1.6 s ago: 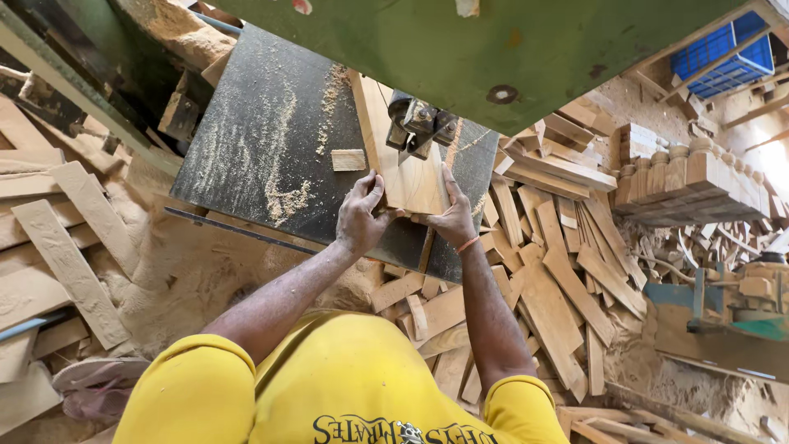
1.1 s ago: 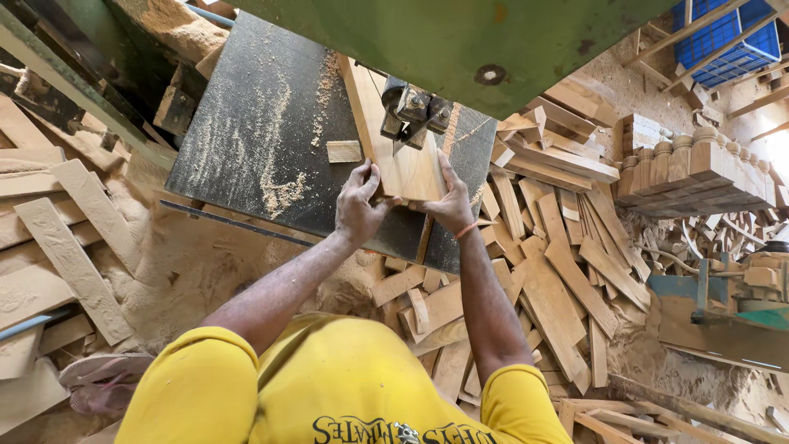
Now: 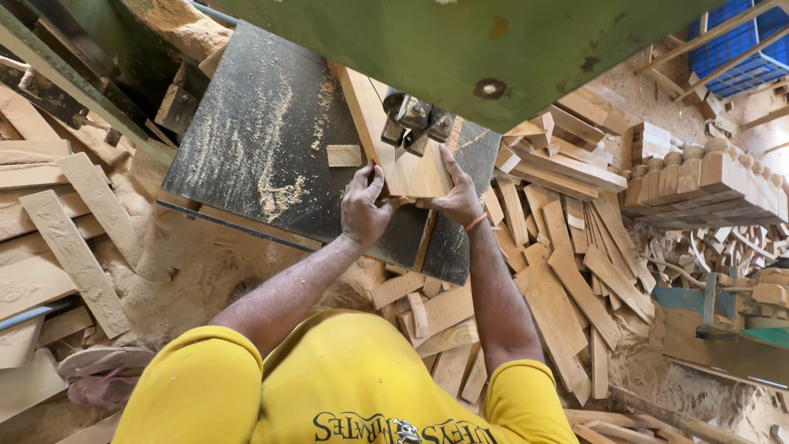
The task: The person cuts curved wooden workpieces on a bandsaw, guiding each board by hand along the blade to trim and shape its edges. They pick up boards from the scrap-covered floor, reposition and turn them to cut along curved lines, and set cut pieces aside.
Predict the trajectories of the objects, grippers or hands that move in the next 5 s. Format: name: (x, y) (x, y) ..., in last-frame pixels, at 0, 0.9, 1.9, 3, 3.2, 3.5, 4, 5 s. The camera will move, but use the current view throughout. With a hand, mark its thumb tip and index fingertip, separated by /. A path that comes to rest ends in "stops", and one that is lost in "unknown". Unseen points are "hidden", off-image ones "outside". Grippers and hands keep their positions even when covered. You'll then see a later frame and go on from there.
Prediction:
curved wooden board: (394, 136) (394, 136) (389, 135) (392, 163) (392, 163) (391, 163) (398, 169) (449, 151)
small wooden block: (344, 155) (344, 155) (344, 155) (344, 155) (344, 155) (344, 155) (344, 155) (279, 155)
left hand: (405, 201)/(378, 166) (408, 202)/(380, 170) (406, 188)/(378, 158) (366, 111)/(339, 87) (368, 106)/(338, 80) (368, 103)/(341, 79) (386, 117)/(337, 75) (359, 138)/(327, 78)
right hand: (416, 205)/(442, 144) (418, 208)/(443, 148) (420, 188)/(439, 132) (408, 194)/(422, 150) (406, 193)/(424, 150) (402, 187)/(421, 142) (409, 193)/(423, 150) (418, 176)/(464, 143)

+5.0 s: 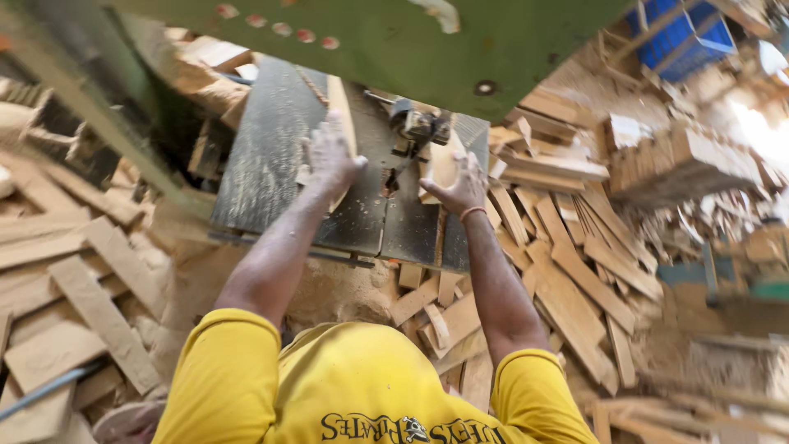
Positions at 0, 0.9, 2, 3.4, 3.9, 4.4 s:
curved wooden board: (445, 158) (470, 179) (448, 227) (411, 297) stops
long wooden offcut: (340, 126) (311, 126) hidden hidden hidden hidden
left hand: (365, 158)/(331, 110) (295, 177)/(292, 161) (340, 352)/(336, 350) (381, 234)/(368, 207) stops
right hand: (422, 183)/(457, 149) (465, 243)/(499, 223) (471, 338)/(466, 320) (456, 433)/(448, 411) stops

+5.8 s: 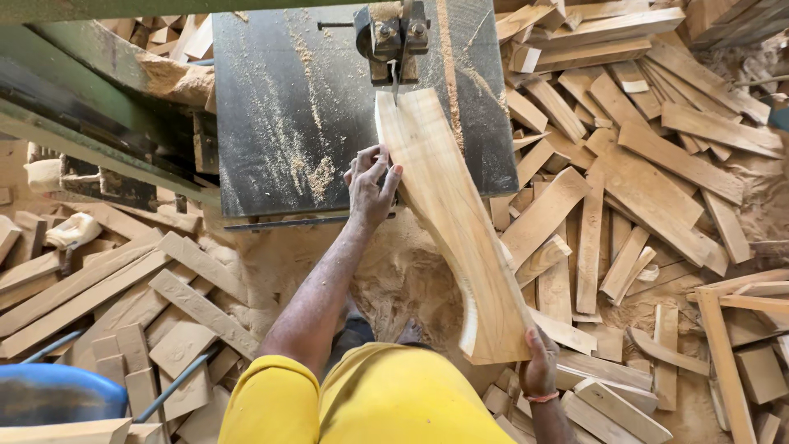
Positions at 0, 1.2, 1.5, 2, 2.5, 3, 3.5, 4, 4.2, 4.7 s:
curved wooden board: (454, 222) (454, 215) (453, 216) (452, 210) (451, 201) (450, 205) (447, 201) (442, 196) stops
left hand: (398, 170)/(384, 151) (403, 161)/(386, 139) (402, 163)/(385, 141) (400, 157)/(385, 139) (397, 145)/(382, 125) (396, 149)/(381, 127) (394, 143)/(378, 120) (391, 131)/(378, 110) (399, 148)/(379, 118) (396, 141)/(379, 118)
right hand: (533, 331)/(518, 318) (539, 323)/(526, 316) (538, 327)/(525, 315) (532, 323)/(521, 317) (519, 310)/(505, 289) (514, 298)/(500, 288) (506, 295)/(494, 284) (493, 292)/(483, 281) (488, 296)/(479, 280) (477, 292)/(468, 277)

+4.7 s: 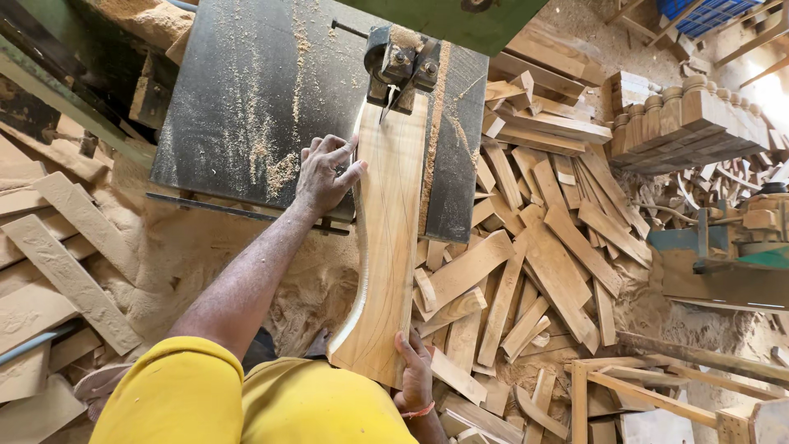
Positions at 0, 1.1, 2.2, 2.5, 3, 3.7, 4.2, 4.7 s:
curved wooden board: (387, 232) (379, 220) (373, 216) (376, 219) (379, 214) (375, 209) (376, 205) (376, 198)
left hand: (364, 166)/(354, 138) (362, 156)/(354, 133) (351, 180)/(345, 155) (355, 183)/(348, 160) (357, 179)/(349, 153) (354, 167)/(348, 142) (356, 161)/(350, 136) (356, 155)/(350, 131)
right hand: (401, 333)/(395, 315) (380, 317)/(375, 302) (369, 325)/(368, 308) (376, 328)/(373, 311) (376, 322)/(373, 308) (369, 313)/(370, 298) (368, 306)/(369, 292) (367, 299)/(367, 287)

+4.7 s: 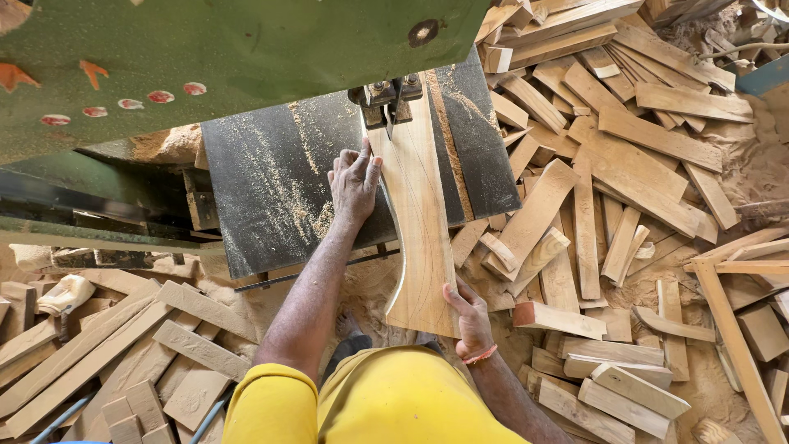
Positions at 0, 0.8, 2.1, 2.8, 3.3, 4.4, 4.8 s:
curved wooden board: (415, 191) (415, 185) (409, 181) (410, 183) (410, 184) (404, 183) (404, 178)
left hand: (380, 161)/(365, 140) (390, 183)/(375, 159) (391, 183)/(377, 160) (389, 181)/(375, 158) (384, 178)/(370, 156) (376, 167)/(362, 146) (374, 160)/(360, 140)
right hand: (447, 287)/(443, 274) (444, 273)/(437, 264) (437, 260)/(433, 249) (437, 257)/(439, 247) (435, 256)/(435, 246) (429, 243)/(430, 234) (429, 235)/(430, 229)

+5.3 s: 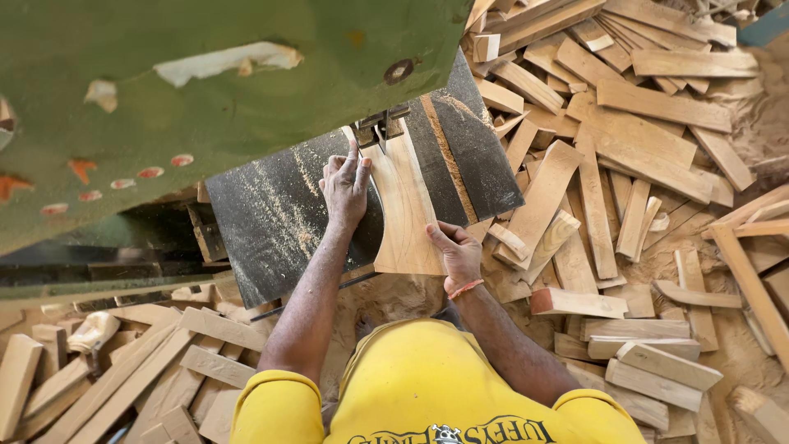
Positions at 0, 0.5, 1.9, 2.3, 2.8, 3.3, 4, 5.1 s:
curved wooden board: (401, 179) (399, 175) (401, 169) (402, 165) (401, 161) (401, 161) (398, 164) (395, 153)
left hand: (369, 161)/(353, 143) (398, 261)/(376, 229) (400, 251)/(380, 218) (401, 243)/(379, 211) (399, 237)/(377, 206) (397, 230)/(375, 202) (398, 229)/(374, 201) (396, 214)/(372, 189)
right hand: (432, 229)/(433, 225) (429, 233)/(439, 213) (428, 253)/(447, 204) (428, 248)/(447, 198) (427, 241)/(445, 191) (428, 233)/(442, 185) (439, 188)/(438, 180) (435, 172)/(433, 165)

